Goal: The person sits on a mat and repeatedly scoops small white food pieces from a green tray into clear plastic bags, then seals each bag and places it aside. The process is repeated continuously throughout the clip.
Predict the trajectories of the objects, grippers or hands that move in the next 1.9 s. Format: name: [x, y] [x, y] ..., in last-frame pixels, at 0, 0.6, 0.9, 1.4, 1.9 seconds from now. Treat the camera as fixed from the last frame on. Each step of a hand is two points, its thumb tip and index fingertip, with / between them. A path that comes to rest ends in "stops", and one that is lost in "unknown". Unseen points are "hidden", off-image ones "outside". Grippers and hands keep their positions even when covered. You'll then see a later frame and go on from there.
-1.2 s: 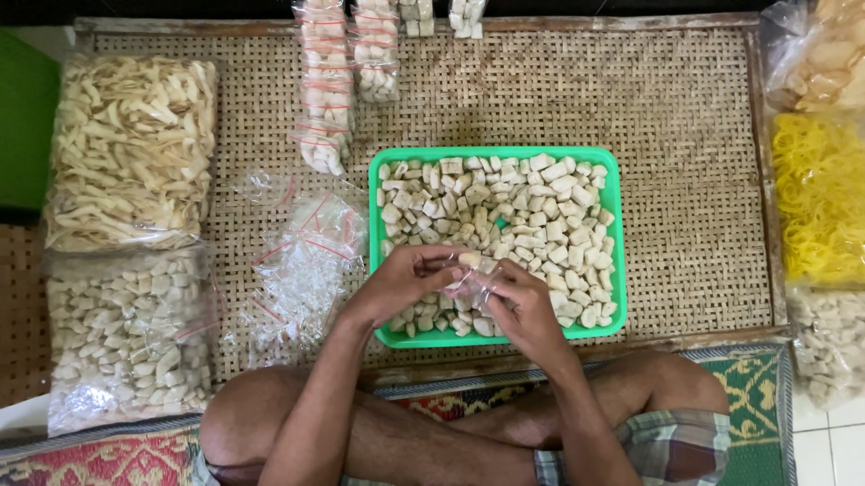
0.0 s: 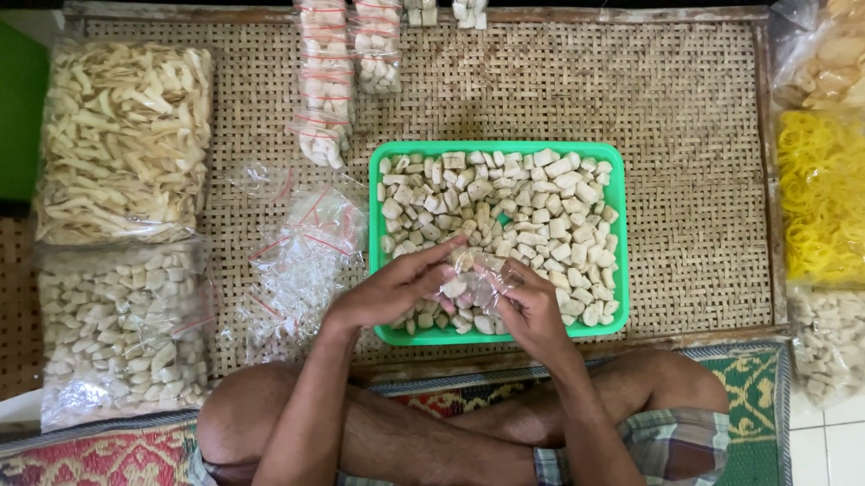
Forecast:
small clear zip bag: [477, 279] [459, 278] [464, 263] [447, 228] [414, 213]
small handful of white food pieces: [458, 273] [442, 277] [440, 258] [421, 238] [391, 232]
left hand: [454, 275]/[471, 234] [452, 251]/[462, 252] [430, 235]/[445, 236] [419, 217]/[424, 210] [369, 207]/[386, 195]
right hand: [491, 289]/[476, 282] [485, 283]/[484, 300] [491, 274]/[494, 288] [500, 251]/[476, 226] [418, 279]/[414, 263]

